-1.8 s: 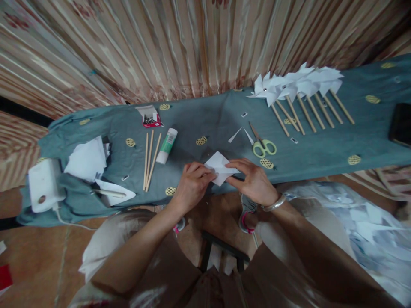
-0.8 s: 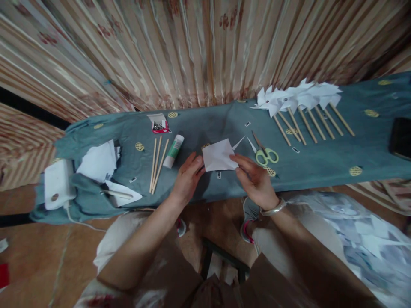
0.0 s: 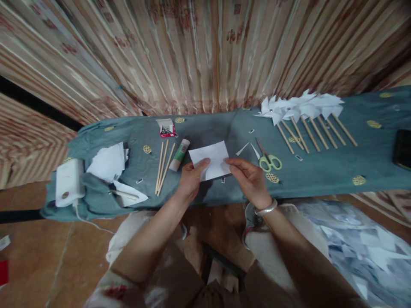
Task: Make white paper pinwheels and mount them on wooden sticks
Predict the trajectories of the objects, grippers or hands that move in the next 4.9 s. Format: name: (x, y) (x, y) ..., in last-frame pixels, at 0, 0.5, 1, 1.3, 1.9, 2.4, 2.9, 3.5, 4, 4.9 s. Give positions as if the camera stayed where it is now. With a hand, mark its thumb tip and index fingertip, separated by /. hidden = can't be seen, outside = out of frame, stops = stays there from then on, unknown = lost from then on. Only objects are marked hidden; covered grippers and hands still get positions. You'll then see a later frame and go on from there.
white square paper: (210, 161) (208, 157) (210, 156) (213, 152) (201, 146) (205, 145) (215, 152) (194, 134) (198, 135) (201, 134)
green-handled scissors: (266, 157) (264, 155) (264, 153) (253, 151) (231, 155) (229, 155) (237, 148) (212, 172) (210, 169) (214, 168)
left hand: (213, 159)/(210, 158) (210, 155)/(206, 155) (211, 153)/(207, 153) (213, 149)/(209, 151) (202, 144)/(199, 145) (205, 143)/(203, 145) (215, 151)/(212, 150) (193, 134)/(191, 135) (196, 135)/(195, 136) (200, 134)/(196, 135)
right hand: (230, 166)/(224, 163) (265, 164)/(271, 160) (266, 159)/(270, 157) (253, 157)/(252, 154) (232, 156)/(228, 159) (229, 160)/(225, 157) (227, 153)/(232, 147) (211, 181)/(208, 173) (209, 180)/(205, 174) (209, 180)/(204, 173)

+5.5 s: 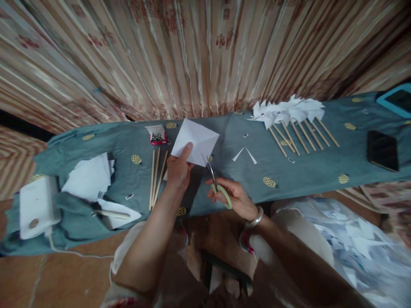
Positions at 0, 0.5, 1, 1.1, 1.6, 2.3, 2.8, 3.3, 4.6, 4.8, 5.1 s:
white square paper: (195, 142) (200, 145) (200, 145) (200, 145) (200, 144) (199, 144) (200, 144) (200, 145) (203, 147) stops
left hand: (196, 141)/(191, 141) (198, 144)/(196, 147) (199, 144)/(196, 147) (199, 145)/(196, 147) (199, 145)/(196, 146) (199, 144)/(195, 145) (198, 144)/(195, 145) (198, 144)/(194, 145) (202, 146)/(198, 148) stops

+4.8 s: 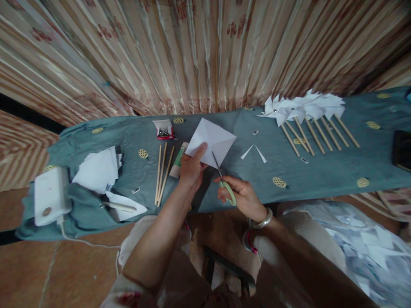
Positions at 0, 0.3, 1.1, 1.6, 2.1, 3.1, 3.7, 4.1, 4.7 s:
white square paper: (211, 143) (212, 144) (213, 144) (213, 145) (213, 144) (213, 145) (203, 138) (224, 154) (239, 154)
green-handled scissors: (222, 179) (223, 178) (223, 178) (223, 178) (223, 177) (223, 178) (230, 181) (260, 161) (262, 158)
left hand: (210, 143)/(206, 145) (210, 144)/(206, 145) (213, 144)/(207, 146) (212, 144)/(208, 146) (212, 144)/(208, 147) (213, 144)/(209, 147) (203, 138)/(198, 139) (224, 153)/(220, 152) (233, 159)/(233, 158)
right hand: (217, 191)/(213, 183) (217, 190)/(214, 183) (218, 189)/(214, 183) (218, 189)/(214, 183) (218, 189)/(214, 183) (218, 189)/(215, 183) (225, 192)/(220, 186) (252, 166)/(247, 161) (245, 164)/(250, 156)

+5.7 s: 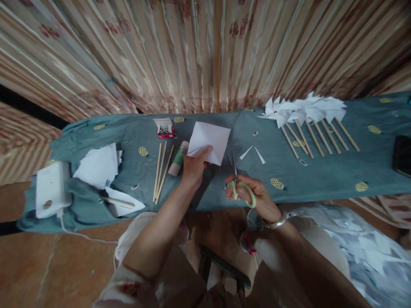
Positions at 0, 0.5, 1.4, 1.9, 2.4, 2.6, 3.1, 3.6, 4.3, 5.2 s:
white square paper: (209, 143) (211, 143) (213, 146) (213, 145) (214, 145) (213, 145) (213, 145) (213, 145) (216, 145) (217, 147)
green-handled scissors: (238, 182) (230, 185) (230, 184) (230, 184) stops
left hand: (214, 147)/(207, 146) (214, 147)/(208, 147) (217, 149)/(212, 149) (216, 149)/(212, 149) (216, 149)/(212, 149) (217, 149)/(212, 149) (216, 150)/(211, 149) (216, 150)/(211, 150) (219, 153)/(215, 157) (220, 154)/(217, 159)
right hand: (234, 189)/(227, 185) (225, 197)/(221, 190) (225, 195)/(221, 190) (225, 195)/(222, 190) (225, 195)/(221, 189) (225, 195)/(221, 190) (224, 196)/(222, 189) (224, 194)/(221, 188) stops

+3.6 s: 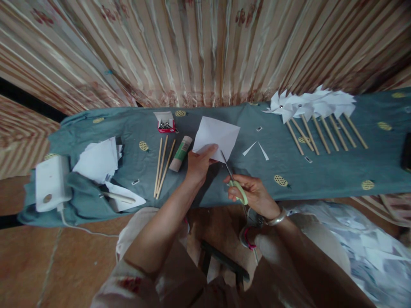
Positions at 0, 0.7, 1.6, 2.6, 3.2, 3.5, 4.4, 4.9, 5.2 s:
left hand: (219, 145)/(214, 145) (222, 149)/(217, 152) (222, 149)/(219, 154) (224, 151)/(220, 154) stops

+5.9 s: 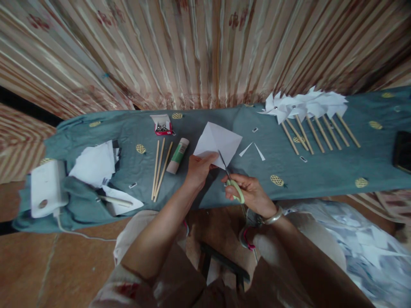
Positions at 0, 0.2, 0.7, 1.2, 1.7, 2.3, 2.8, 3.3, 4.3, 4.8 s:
white square paper: (218, 145) (218, 144) (218, 145) (219, 146) (218, 146) (218, 146) (218, 145) (212, 139) (240, 166) (247, 156)
green-handled scissors: (230, 178) (230, 178) (230, 178) (230, 178) (230, 178) (230, 178) (230, 178) (251, 173) (267, 145) (280, 139)
left hand: (220, 153)/(217, 156) (220, 154)/(217, 157) (221, 153)/(217, 157) (221, 155)/(218, 157) (221, 154)/(218, 156) (222, 153)/(218, 157) (220, 153)/(216, 155) (214, 149)/(209, 149) (233, 171)/(233, 170) (232, 167)/(229, 169)
right hand: (225, 188)/(223, 185) (224, 189)/(222, 186) (224, 189)/(222, 186) (224, 189)/(224, 187) (224, 189)/(223, 185) (223, 189)/(223, 185) (222, 191)/(222, 187) (243, 181)/(240, 176) (247, 154)/(254, 147) (258, 147)/(266, 141)

